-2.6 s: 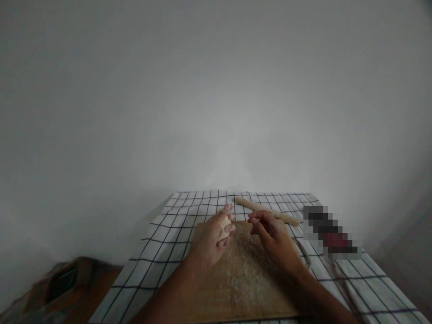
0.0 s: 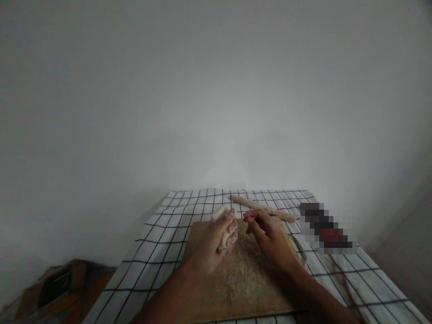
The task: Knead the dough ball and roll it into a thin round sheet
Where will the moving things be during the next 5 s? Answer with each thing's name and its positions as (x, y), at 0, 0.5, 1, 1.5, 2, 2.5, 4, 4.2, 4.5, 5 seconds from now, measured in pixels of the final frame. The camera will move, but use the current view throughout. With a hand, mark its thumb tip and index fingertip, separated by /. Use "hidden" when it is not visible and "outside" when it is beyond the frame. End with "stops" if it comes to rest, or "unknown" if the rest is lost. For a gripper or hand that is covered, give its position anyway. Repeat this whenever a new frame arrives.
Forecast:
pale dough ball: (223, 226) (226, 228) (223, 234) (240, 225) (276, 214) (245, 236) (263, 225) (245, 226) (219, 217) (227, 227)
left hand: (231, 208)/(234, 220) (230, 207)/(235, 214) (230, 207)/(230, 223) (226, 205)/(242, 215) (249, 218)/(268, 229) (250, 232)/(253, 219) (246, 222)/(250, 215) (253, 231)/(256, 213) (229, 208)/(231, 203) (225, 207)/(234, 220)
right hand: (250, 219)/(246, 219) (249, 221)/(245, 221) (249, 220)/(245, 220) (240, 235)/(238, 212) (272, 201)/(267, 211) (261, 208)/(239, 221) (270, 203)/(254, 221) (268, 205)/(239, 221) (251, 212)/(232, 231) (239, 236)/(235, 216)

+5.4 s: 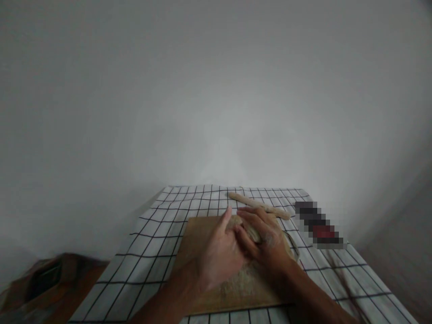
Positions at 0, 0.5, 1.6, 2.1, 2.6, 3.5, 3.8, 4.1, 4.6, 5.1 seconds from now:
pale dough ball: (243, 228) (258, 221) (208, 218) (266, 215) (242, 217) (210, 215) (220, 213) (215, 220) (217, 224) (225, 218)
left hand: (234, 208)/(259, 220) (247, 221)/(252, 231) (206, 192)/(215, 206) (244, 214)/(260, 230) (228, 205)/(233, 202) (216, 194)/(215, 206) (214, 196)/(225, 209) (213, 197)/(222, 206) (224, 202)/(229, 203) (221, 198)/(233, 206)
right hand: (238, 230)/(234, 218) (268, 199)/(248, 216) (232, 237)/(228, 217) (256, 206)/(254, 208) (259, 204)/(233, 219) (243, 214)/(237, 213) (242, 216)/(236, 216) (248, 210)/(239, 214) (249, 208)/(242, 212) (248, 210)/(242, 217)

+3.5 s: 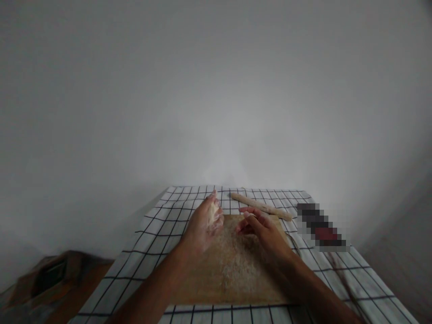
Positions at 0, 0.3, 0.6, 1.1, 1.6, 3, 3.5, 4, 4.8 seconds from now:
pale dough ball: (213, 213) (223, 212) (218, 219) (221, 222) (228, 217) hidden (218, 219) (217, 231) (219, 216)
left hand: (219, 193)/(219, 206) (218, 195)/(229, 208) (217, 196)/(225, 206) (228, 201)/(232, 202) (224, 198)/(236, 206) unknown
right hand: (246, 213)/(240, 212) (245, 215)/(239, 215) (250, 209)/(242, 213) (252, 208)/(245, 212) (250, 210)/(245, 216) (247, 214)/(243, 220) (250, 212)/(245, 216) (247, 214)/(243, 220) (242, 223)/(241, 209)

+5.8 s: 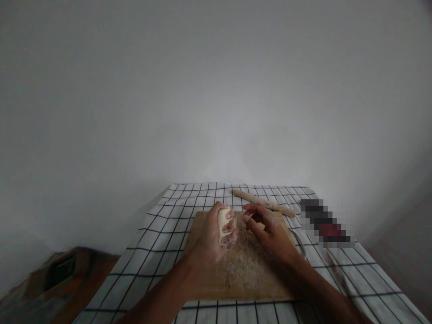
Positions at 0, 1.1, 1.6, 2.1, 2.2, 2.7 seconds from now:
pale dough ball: (225, 225) (225, 217) (232, 218) (221, 215) (221, 218) (216, 226)
left hand: (229, 205)/(227, 219) (229, 197)/(234, 199) (234, 202)/(238, 201) (225, 203)/(221, 203) (226, 203)/(222, 201) (220, 197)/(217, 213)
right hand: (245, 217)/(243, 210) (249, 213)/(246, 210) (247, 216)/(242, 214) (241, 228)/(241, 222) (243, 225)/(245, 220) (235, 241)/(240, 235)

